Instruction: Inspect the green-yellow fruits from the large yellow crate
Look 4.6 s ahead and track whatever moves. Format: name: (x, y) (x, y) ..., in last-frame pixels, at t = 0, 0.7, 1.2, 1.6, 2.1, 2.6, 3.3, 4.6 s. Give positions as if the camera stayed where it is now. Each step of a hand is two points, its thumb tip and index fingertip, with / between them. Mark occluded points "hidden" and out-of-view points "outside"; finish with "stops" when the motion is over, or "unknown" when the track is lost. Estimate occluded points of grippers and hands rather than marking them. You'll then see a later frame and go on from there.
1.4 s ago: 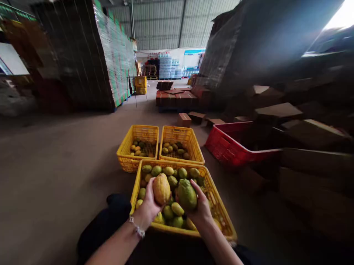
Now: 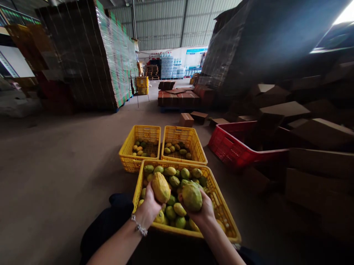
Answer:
left hand: (153, 180)/(160, 178) (151, 178)/(157, 175) (152, 178)/(158, 172) (150, 180)/(156, 175) (149, 180)/(151, 174) (150, 181)/(150, 174) (153, 182)/(155, 175) (153, 181)/(159, 177)

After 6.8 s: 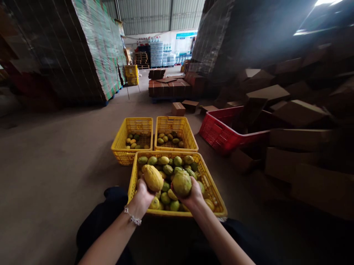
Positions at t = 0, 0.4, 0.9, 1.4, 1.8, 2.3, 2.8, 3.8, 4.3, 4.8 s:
large ridged yellow citron: (153, 178) (153, 178) (154, 180) (155, 178) (154, 178) (155, 179) (155, 180) (158, 189) (172, 186) (174, 178)
large bumpy green citron: (181, 183) (181, 183) (181, 183) (180, 183) (179, 184) (179, 184) (181, 184) (165, 173) (160, 169) (155, 174)
left hand: (147, 172)/(150, 167) (145, 171)/(149, 168) (148, 174)/(153, 169) (149, 171)/(153, 169) (150, 172)/(153, 167) (149, 171)/(152, 167) (151, 171)/(157, 167) (151, 174)/(154, 170) (153, 159)/(165, 160) (145, 159)/(158, 165)
right hand: (185, 176)/(183, 175) (186, 175)/(183, 175) (185, 176)/(182, 175) (183, 174)/(181, 175) (182, 175)/(181, 176) (182, 175)/(180, 176) (183, 174)/(180, 174) (152, 200)/(157, 176) (162, 194)/(171, 173) (166, 187)/(174, 169)

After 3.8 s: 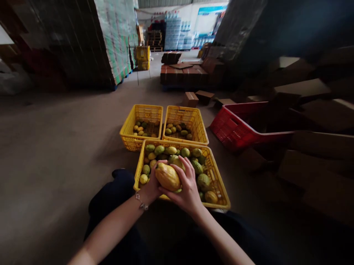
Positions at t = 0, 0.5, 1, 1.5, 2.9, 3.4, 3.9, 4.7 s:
large ridged yellow citron: (168, 177) (184, 176) (187, 169) (182, 180) (177, 173) (184, 170) (187, 165) (190, 162)
large bumpy green citron: (176, 163) (171, 158) (167, 163) (166, 170) (158, 170) hidden hidden (170, 158)
left hand: (162, 162)/(164, 158) (165, 148)/(177, 151) (158, 147)/(170, 154) (160, 156)/(170, 165) (153, 155)/(161, 160) unknown
right hand: (161, 186)/(168, 165) (173, 182)/(185, 163) (177, 176)/(187, 160) (172, 185)/(179, 170) (168, 176)/(175, 164) (184, 157)/(179, 163) (188, 155)/(187, 157) (181, 165)/(195, 153)

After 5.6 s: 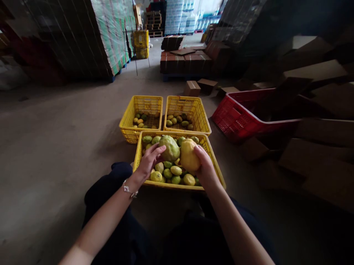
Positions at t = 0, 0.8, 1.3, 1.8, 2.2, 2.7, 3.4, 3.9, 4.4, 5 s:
large ridged yellow citron: hidden (186, 157) (186, 160) (186, 161) (184, 158) (183, 159) (192, 149) (194, 153) (194, 150) (184, 153)
large bumpy green citron: (169, 149) (159, 153) (161, 156) (160, 153) (165, 156) (165, 157) (169, 148) (173, 153) (171, 148) (164, 152)
left hand: (165, 146)/(166, 145) (155, 142)/(165, 143) (158, 144)/(163, 147) (156, 146)/(165, 145) (158, 145)/(170, 151) (159, 146)/(170, 155) (176, 158)/(166, 139) (179, 165)/(175, 145) (169, 149)/(164, 139) (170, 148)/(165, 146)

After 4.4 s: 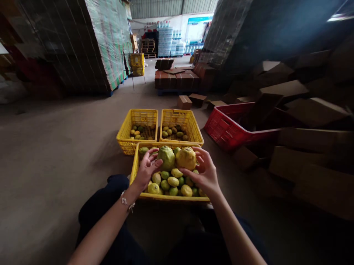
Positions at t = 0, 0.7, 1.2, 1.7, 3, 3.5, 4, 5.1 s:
large ridged yellow citron: (186, 159) (178, 162) (180, 165) (176, 166) (181, 168) (182, 166) (182, 160) (176, 168)
large bumpy green citron: (165, 158) (159, 162) (161, 165) (161, 166) (158, 166) (153, 163) (161, 159) hidden
left hand: (163, 158)/(159, 150) (164, 158)/(160, 156) (154, 154)/(160, 156) (160, 157)/(163, 158) (154, 152)/(162, 155) (147, 152)/(158, 152) (162, 158)/(159, 151) unknown
right hand: (180, 168)/(190, 150) (179, 160)/(176, 155) (186, 156)/(180, 156) (176, 158)/(176, 160) (183, 159)/(178, 156) (187, 157)/(177, 156) (179, 163)/(187, 151) (176, 163)/(179, 152)

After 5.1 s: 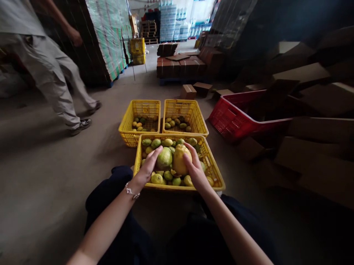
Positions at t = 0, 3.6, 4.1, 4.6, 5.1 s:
oval green citron: hidden (182, 154) (181, 153) (214, 133) (205, 154)

